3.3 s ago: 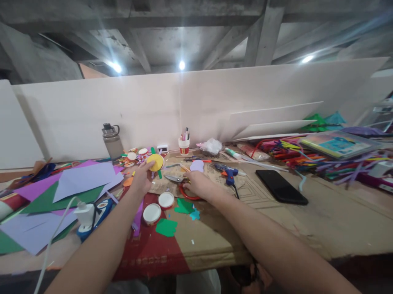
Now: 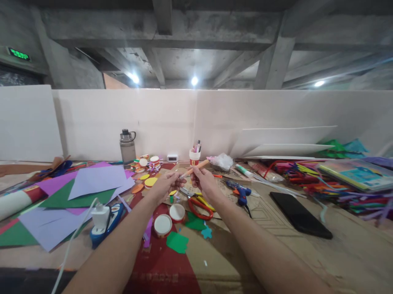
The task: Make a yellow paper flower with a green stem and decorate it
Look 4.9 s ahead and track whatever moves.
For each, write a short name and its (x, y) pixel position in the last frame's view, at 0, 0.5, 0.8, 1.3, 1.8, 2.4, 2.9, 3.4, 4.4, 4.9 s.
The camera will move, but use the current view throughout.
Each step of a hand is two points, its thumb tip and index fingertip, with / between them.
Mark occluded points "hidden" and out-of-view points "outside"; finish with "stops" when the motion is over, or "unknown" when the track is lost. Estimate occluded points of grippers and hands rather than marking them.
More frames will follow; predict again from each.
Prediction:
yellow paper flower with green stem: (173, 194) (173, 194) (173, 194) (173, 194) (173, 194) (172, 186) (174, 173) (179, 176) (179, 178) (180, 179)
orange pen: (195, 168) (198, 171) (223, 166) (206, 167) (192, 179) (187, 180) (197, 170) (201, 174) (198, 178) (198, 178)
left hand: (182, 174)/(185, 178) (189, 178)/(186, 185) (182, 180)/(180, 184) (190, 198)/(189, 199) (165, 184)/(160, 188) (168, 185)/(165, 185) (175, 169)/(172, 167) (183, 173)/(182, 170) (186, 175)/(185, 175) (187, 175)/(185, 175)
right hand: (192, 167)/(191, 172) (194, 167)/(196, 173) (219, 156)/(221, 165) (203, 164)/(204, 169) (186, 179)/(185, 180) (182, 181)/(181, 181) (196, 168)/(192, 168) (191, 172)/(192, 171) (189, 175)/(189, 174) (189, 175)/(189, 174)

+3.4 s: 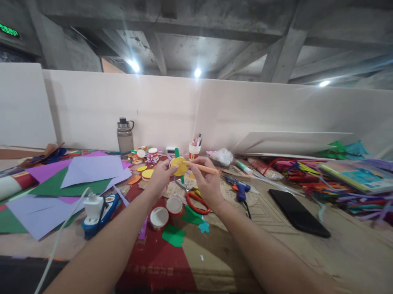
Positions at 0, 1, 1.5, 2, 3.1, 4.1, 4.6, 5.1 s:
left hand: (181, 165)/(181, 162) (185, 167)/(183, 167) (186, 167)/(184, 168) (187, 168)/(183, 169) (188, 168)/(183, 170) (188, 170)/(183, 170) (185, 174)/(185, 171) (185, 175)/(186, 171)

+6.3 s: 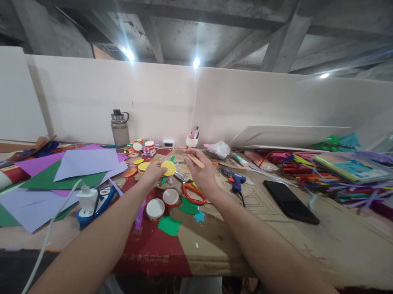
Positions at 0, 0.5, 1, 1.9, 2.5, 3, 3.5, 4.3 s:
orange pen: (195, 160) (196, 159) (181, 165) (165, 156) (169, 155) (180, 162) stops
left hand: (168, 171)/(169, 165) (166, 173)/(165, 167) (182, 159)/(182, 165) (171, 156)/(169, 157) (174, 160)/(172, 162) (180, 167)/(184, 165) (180, 166)/(183, 165) (181, 166)/(182, 170)
right hand: (186, 157)/(185, 154) (185, 157)/(184, 161) (172, 172)/(174, 151) (181, 178)/(180, 180) (187, 157)/(186, 157) (195, 153)/(191, 153) (196, 153)/(191, 154) (194, 150)/(196, 152)

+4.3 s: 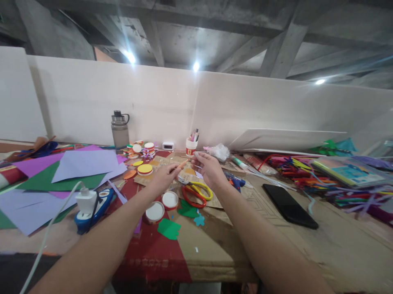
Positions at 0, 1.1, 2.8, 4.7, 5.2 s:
orange pen: (181, 165) (186, 162) (195, 143) hidden hidden
left hand: (182, 168)/(182, 173) (182, 168)/(183, 174) (173, 160)/(175, 161) (179, 164)/(182, 168) (180, 164)/(182, 168)
right hand: (195, 153)/(196, 154) (190, 158)/(191, 157) (197, 139)/(198, 142) (193, 132)/(193, 130) (196, 130)/(198, 130)

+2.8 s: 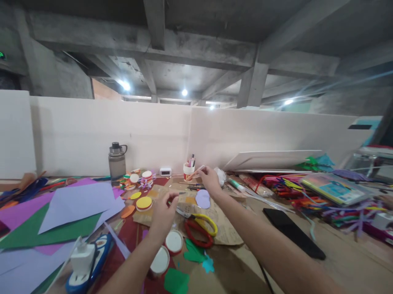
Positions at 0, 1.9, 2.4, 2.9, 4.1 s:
left hand: (177, 196)/(179, 195) (184, 200)/(186, 203) stops
right hand: (198, 169)/(198, 172) (191, 159)/(191, 157) (193, 156)/(195, 155) unknown

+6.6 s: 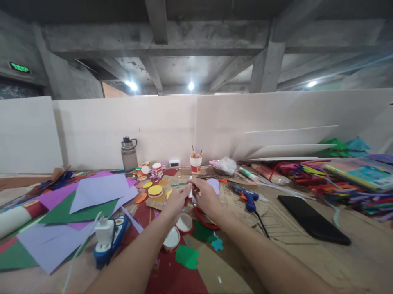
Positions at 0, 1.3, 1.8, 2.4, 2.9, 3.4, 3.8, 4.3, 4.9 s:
yellow paper flower with green stem: (170, 195) (176, 190) (175, 184) (183, 185) (186, 183) (187, 184) (186, 184) (188, 186) (189, 187)
white marker with red end: (190, 189) (191, 190) (196, 185) (200, 186) (204, 182) (206, 181) (210, 183) (204, 188) (203, 189)
left hand: (193, 183)/(192, 194) (173, 184)/(172, 184) (178, 180)/(167, 168) (187, 184)/(171, 164) (172, 169)/(170, 166) (189, 184)/(189, 178) (189, 182)/(188, 180) (195, 185)/(194, 185) (195, 185)/(195, 186)
right hand: (196, 190)/(186, 181) (183, 189)/(179, 186) (192, 182)/(187, 177) (190, 185)/(191, 176) (193, 182)/(195, 173) (194, 183)/(195, 174) (202, 177)/(198, 178) (194, 184)/(194, 183) (194, 185)/(193, 186)

